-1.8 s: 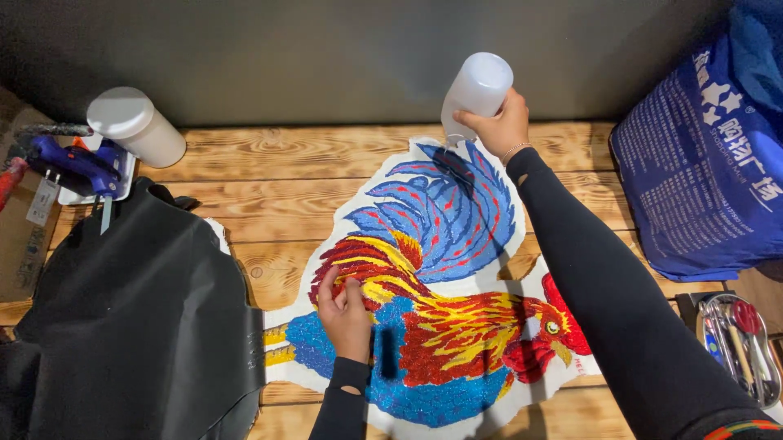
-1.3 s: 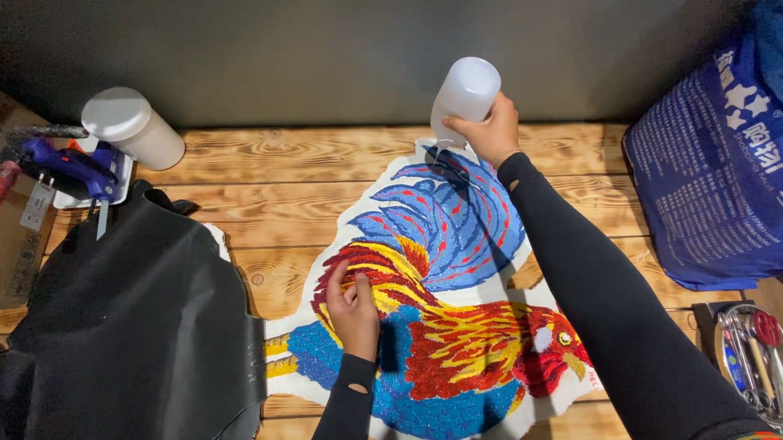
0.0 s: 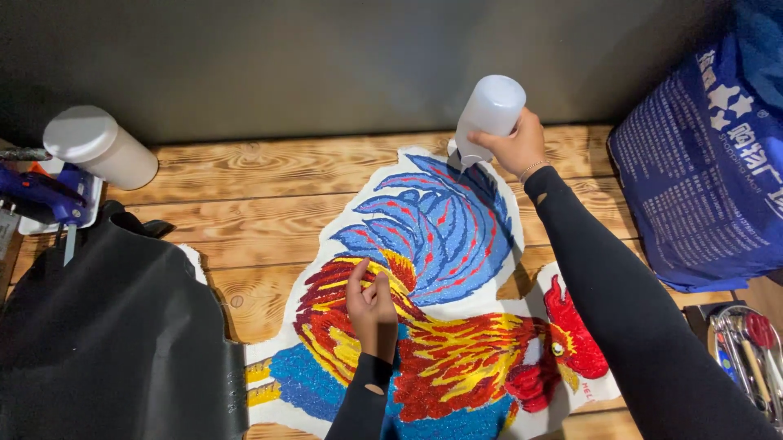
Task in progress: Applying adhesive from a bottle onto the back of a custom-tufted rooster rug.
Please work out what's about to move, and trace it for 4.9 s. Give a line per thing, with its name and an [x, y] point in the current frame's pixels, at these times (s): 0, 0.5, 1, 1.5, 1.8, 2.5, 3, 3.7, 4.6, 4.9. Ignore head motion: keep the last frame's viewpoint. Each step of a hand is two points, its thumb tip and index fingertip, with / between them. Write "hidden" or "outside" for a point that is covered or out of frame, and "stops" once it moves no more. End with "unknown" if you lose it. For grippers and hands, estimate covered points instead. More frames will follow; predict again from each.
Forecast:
translucent plastic glue bottle: [488, 120] [517, 111] [524, 99] [551, 130] [550, 158] [547, 186] [574, 202] [545, 223] [521, 224] [528, 217]
left hand: [381, 277]/[367, 261] [395, 240]/[380, 223] [394, 252]/[379, 237] [410, 260]/[396, 243] [415, 267]/[399, 248] [420, 277]/[402, 258] [426, 284]/[408, 263] [426, 291]/[408, 269] [417, 296]/[400, 273] [416, 297]/[400, 274]
right hand: [472, 136]/[486, 113] [497, 126]/[511, 108] [504, 114]/[525, 93] [532, 147]/[548, 123] [531, 178]/[545, 155] [527, 205]/[540, 179] [553, 223]/[562, 198] [526, 244]/[538, 214] [503, 249]/[511, 216] [508, 241]/[515, 211]

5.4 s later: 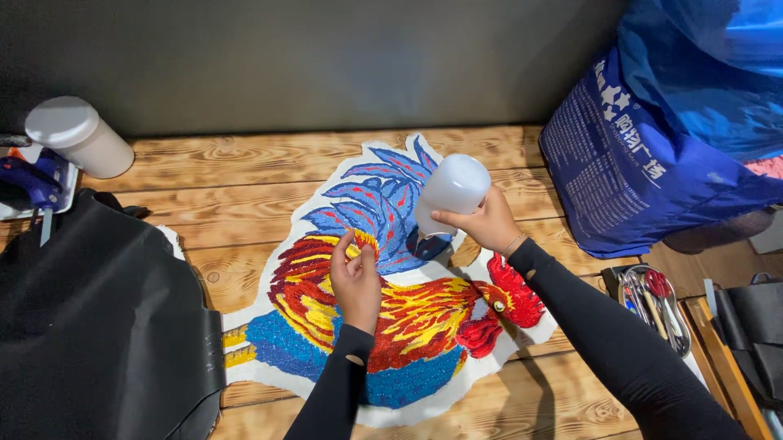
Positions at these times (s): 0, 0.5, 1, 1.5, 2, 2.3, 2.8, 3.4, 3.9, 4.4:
translucent plastic glue bottle: [451, 197] [437, 203] [416, 173] [403, 165] [387, 145] [379, 140] [361, 129] [368, 114] [391, 99] [431, 127]
left hand: [368, 247]/[354, 232] [365, 248]/[349, 231] [358, 251]/[343, 234] [351, 252]/[335, 236] [336, 254]/[315, 239] [331, 256]/[310, 241] [324, 256]/[302, 242] [318, 255]/[295, 242] [309, 256]/[287, 244] [337, 255]/[314, 242]
right hand: [436, 217]/[441, 193] [421, 226]/[427, 193] [402, 195]/[408, 175] [388, 186]/[395, 162] [372, 166]/[381, 143] [365, 162]/[374, 141] [345, 149]/[357, 126] [353, 132]/[365, 111] [376, 117]/[388, 98] [415, 144]/[424, 126]

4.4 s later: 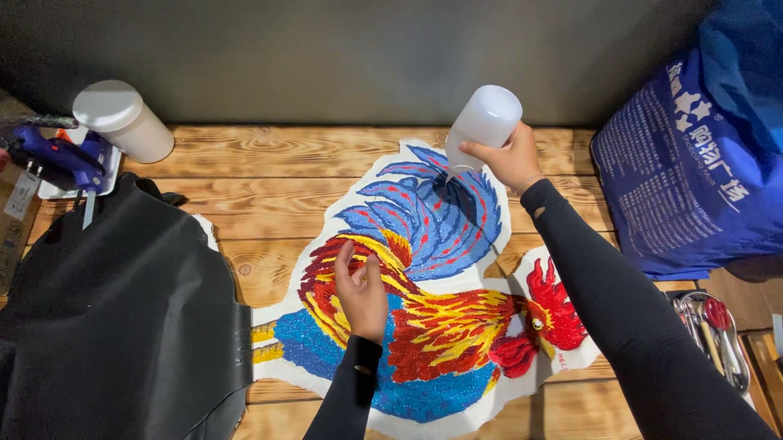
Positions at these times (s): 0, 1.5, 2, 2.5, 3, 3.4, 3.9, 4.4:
translucent plastic glue bottle: [482, 128] [523, 186] [519, 230] [499, 246] [492, 272] [473, 271] [475, 263] [468, 261]
left hand: [373, 258]/[350, 243] [443, 274]/[437, 259] [487, 260]/[478, 246] [483, 228]/[483, 220] [505, 245]/[499, 242] [486, 239]/[472, 248] [442, 231]/[467, 231] [440, 233]/[451, 233]
right hand: [464, 146]/[474, 127] [523, 186]/[519, 175] [522, 224]/[504, 221] [546, 256]/[523, 248] [497, 271]/[485, 257] [481, 270]/[470, 261] [478, 258]/[468, 249] [474, 257]/[469, 249]

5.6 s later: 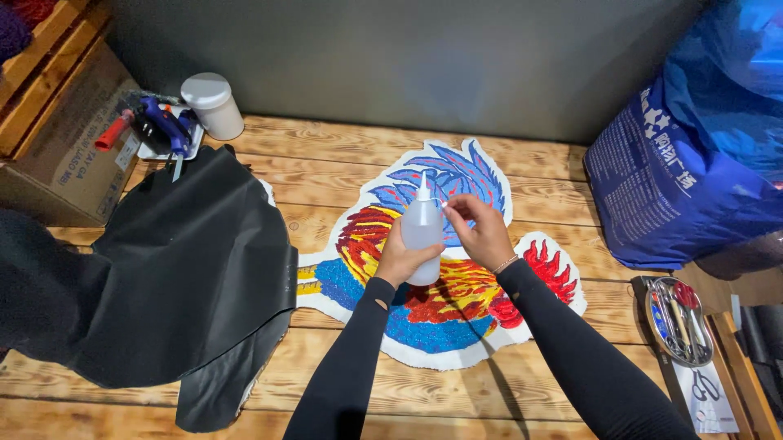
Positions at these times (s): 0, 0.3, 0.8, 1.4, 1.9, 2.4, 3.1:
translucent plastic glue bottle: [422, 238] [415, 251] [419, 253] [420, 255] [430, 259] stops
left hand: [441, 248]/[419, 220] [435, 266]/[413, 229] [437, 269]/[412, 231] [438, 272]/[415, 232] [448, 282]/[428, 233] stops
right hand: [447, 211]/[449, 206] [461, 195]/[461, 187] [445, 252]/[447, 235] [485, 203]/[480, 195] [487, 194]/[479, 188] [473, 206]/[465, 201] [470, 210]/[462, 206]

